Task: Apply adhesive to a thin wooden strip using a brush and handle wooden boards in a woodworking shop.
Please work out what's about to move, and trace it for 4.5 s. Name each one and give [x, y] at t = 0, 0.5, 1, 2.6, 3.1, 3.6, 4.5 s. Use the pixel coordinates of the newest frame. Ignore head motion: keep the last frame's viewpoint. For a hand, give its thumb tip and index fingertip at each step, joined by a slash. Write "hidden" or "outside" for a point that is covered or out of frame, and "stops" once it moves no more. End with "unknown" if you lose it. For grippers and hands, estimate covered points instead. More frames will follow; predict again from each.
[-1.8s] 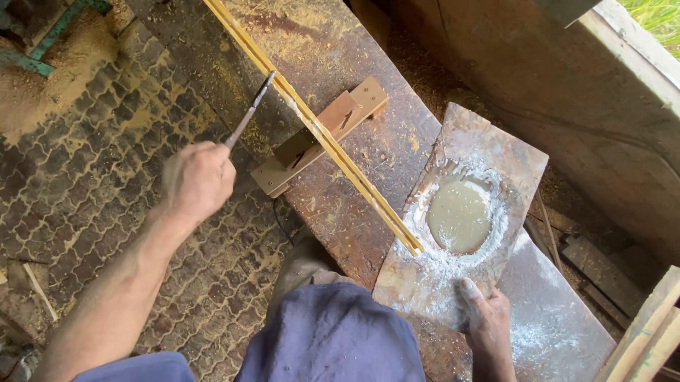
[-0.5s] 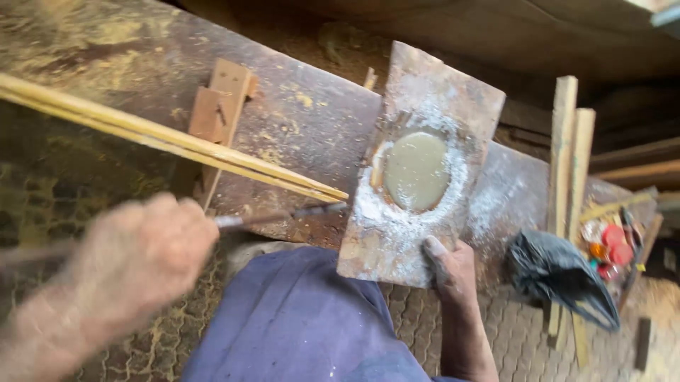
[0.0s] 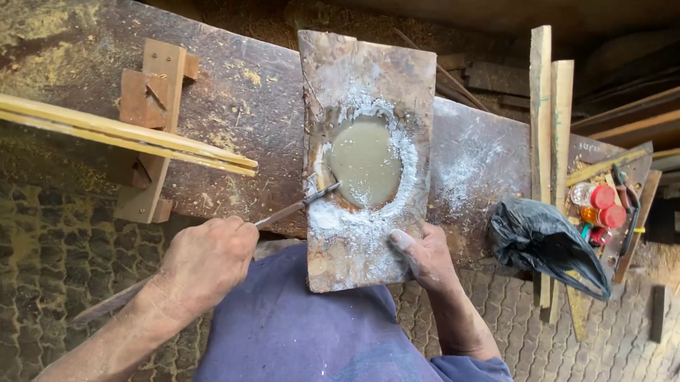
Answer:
long-handled glue applicator: [253, 227] [249, 267] [179, 245] outside outside [95, 190] outside
rectangular mixing board with paste: [367, 161] [339, 152] [316, 148] hidden hidden [381, 16] [92, 17]
left hand: [247, 242]/[244, 245] [251, 277]/[219, 294] [186, 256]/[175, 278] outside outside [94, 195]/[109, 205] outside
right hand: [396, 236]/[390, 230] [381, 216]/[375, 213] [361, 207]/[357, 209] unknown

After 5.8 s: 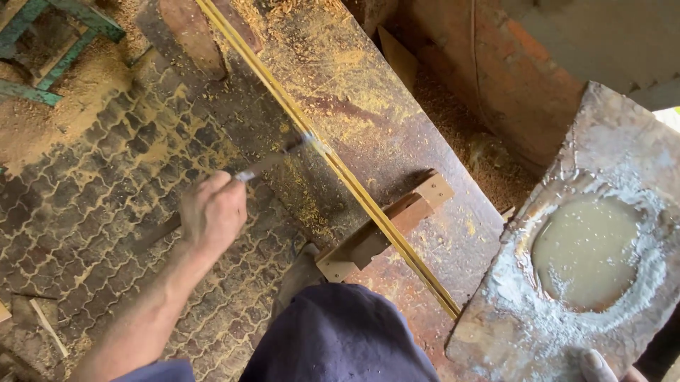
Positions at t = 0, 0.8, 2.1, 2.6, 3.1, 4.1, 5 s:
long-handled glue applicator: [240, 177] [295, 221] [250, 183] [210, 123] [231, 148] [325, 272] [273, 226]
rectangular mixing board with paste: [588, 253] [531, 226] [377, 152] [383, 151] [491, 192] [607, 346] [505, 329]
left hand: [239, 184]/[233, 200] [300, 234]/[278, 248] [246, 191]/[238, 213] [212, 125]/[219, 138] [232, 155]/[223, 176] [328, 281]/[311, 302] [265, 236]/[258, 240]
right hand: [576, 346]/[570, 338] [549, 326]/[542, 317] [442, 253]/[437, 248] [441, 249]/[450, 216] [531, 300]/[518, 290] outside/[567, 377] [482, 355]/[475, 349]

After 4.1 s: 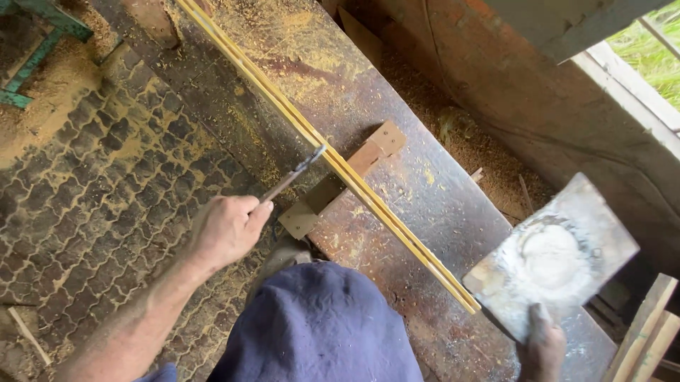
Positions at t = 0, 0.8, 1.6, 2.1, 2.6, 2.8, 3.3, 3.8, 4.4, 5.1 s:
long-handled glue applicator: [263, 198] [215, 164] [169, 7] outside outside [171, 21] [263, 133] [295, 156] [173, 4] outside
rectangular mixing board with paste: [550, 257] [470, 271] stops
left hand: [267, 206]/[252, 228] [207, 173]/[201, 180] [158, 19]/[153, 9] outside [136, 47]/[138, 10] [193, 86]/[191, 64] [294, 194]/[296, 184] [335, 221]/[318, 211] [203, 73]/[194, 75] outside
right hand: [532, 313]/[530, 309] [456, 308]/[450, 305] [375, 337]/[373, 338] [379, 312]/[377, 311] [379, 316]/[374, 316] [376, 315]/[370, 320] [371, 314]/[364, 319] [367, 323]/[370, 332] [358, 308]/[362, 312] [325, 311]/[323, 313]

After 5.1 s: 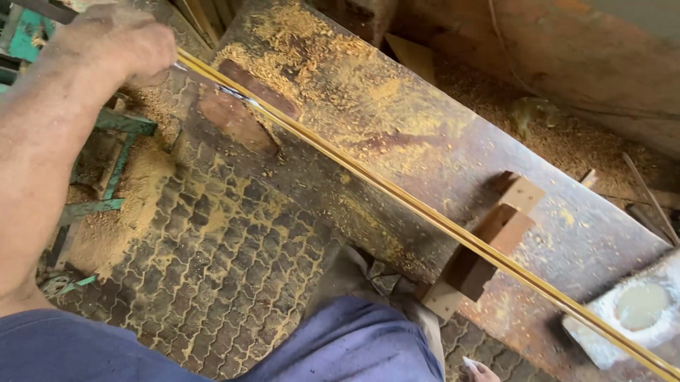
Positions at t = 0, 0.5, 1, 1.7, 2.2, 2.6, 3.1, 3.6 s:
long-handled glue applicator: [138, 48] [98, 27] [71, 45] [169, 132] [210, 145] [231, 163] [266, 201] [333, 265]
left hand: [89, 61]/[90, 63] [75, 4]/outside [117, 83]/[108, 62] [157, 161]/[145, 169] [209, 155]/[207, 166] [228, 177]/[220, 174] [263, 216]/[263, 215] [335, 273]/[330, 279]

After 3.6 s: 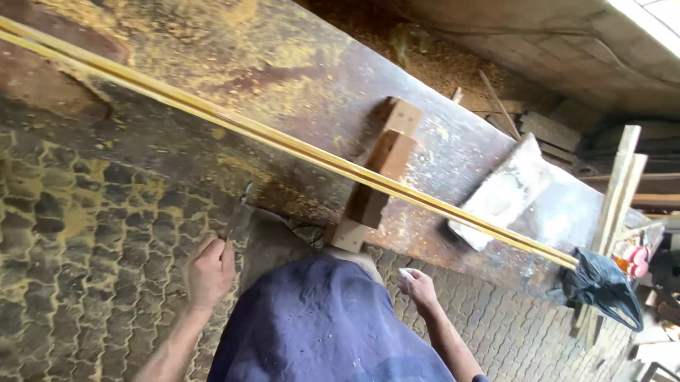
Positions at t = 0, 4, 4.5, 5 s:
long grooved wooden panel: [271, 138] outside outside hidden
left hand: [232, 244]/[228, 252] outside unknown

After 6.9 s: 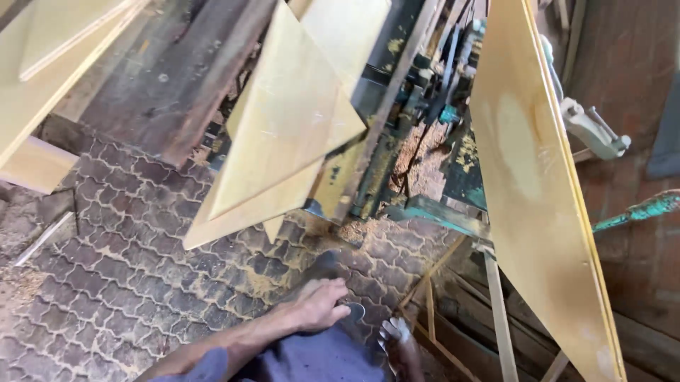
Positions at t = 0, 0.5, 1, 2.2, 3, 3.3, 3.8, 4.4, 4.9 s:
large trapezoid wooden board: [32, 90] [32, 90] [32, 90] [32, 90] [32, 90] [22, 82] outside outside [21, 95]
small triangular wooden board: [62, 27] [62, 27] [62, 27] [62, 27] [62, 27] [62, 27] [43, 25] [47, 48] [85, 52]
left hand: [348, 312]/[342, 299] [188, 247]/[182, 247] [78, 209]/[70, 214] [163, 289]/[172, 273] outside outside/[15, 147] outside outside outside/[10, 178]

